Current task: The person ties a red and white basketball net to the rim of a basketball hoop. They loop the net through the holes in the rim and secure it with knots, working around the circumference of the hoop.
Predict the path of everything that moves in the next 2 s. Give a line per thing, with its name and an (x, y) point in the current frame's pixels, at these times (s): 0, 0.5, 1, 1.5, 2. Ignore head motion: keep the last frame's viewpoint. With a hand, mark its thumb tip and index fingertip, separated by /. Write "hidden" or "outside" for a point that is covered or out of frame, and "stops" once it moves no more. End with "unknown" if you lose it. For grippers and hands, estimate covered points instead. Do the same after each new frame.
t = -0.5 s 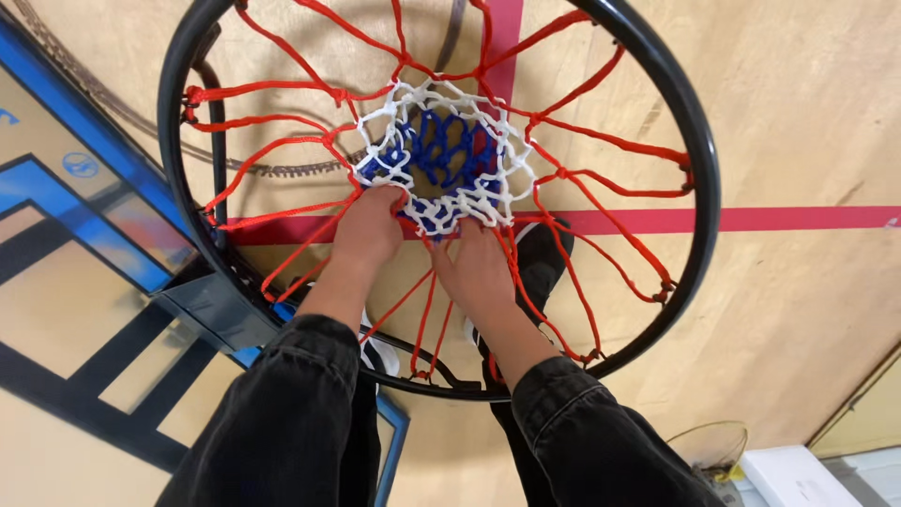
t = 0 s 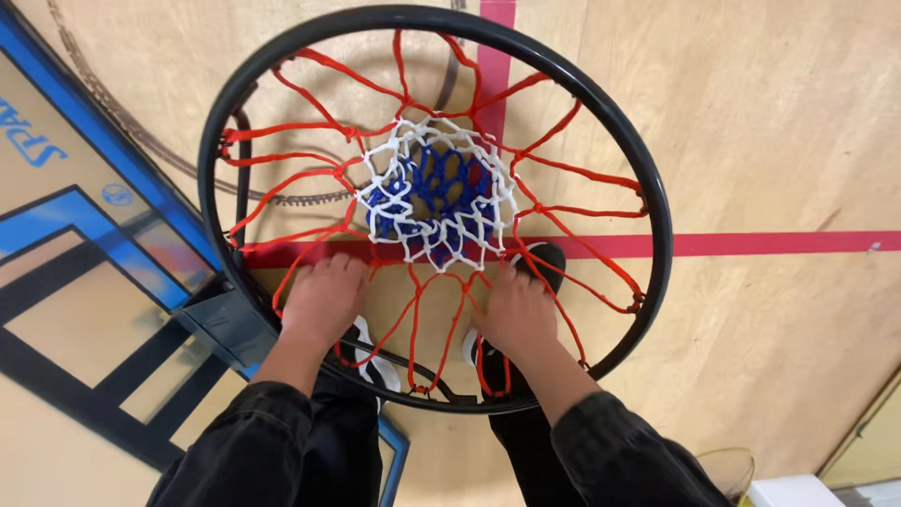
red, white and blue basketball net: (436, 197) (432, 196) (423, 201) (428, 227) (428, 227)
left hand: (359, 283)/(356, 269) (443, 320)/(432, 307) (399, 251)/(367, 223) (367, 346)/(342, 302) (405, 452)/(387, 407)
right hand: (469, 308)/(501, 278) (444, 275)/(473, 269) (444, 231)/(485, 191) (590, 293)/(654, 238) (684, 297)/(686, 262)

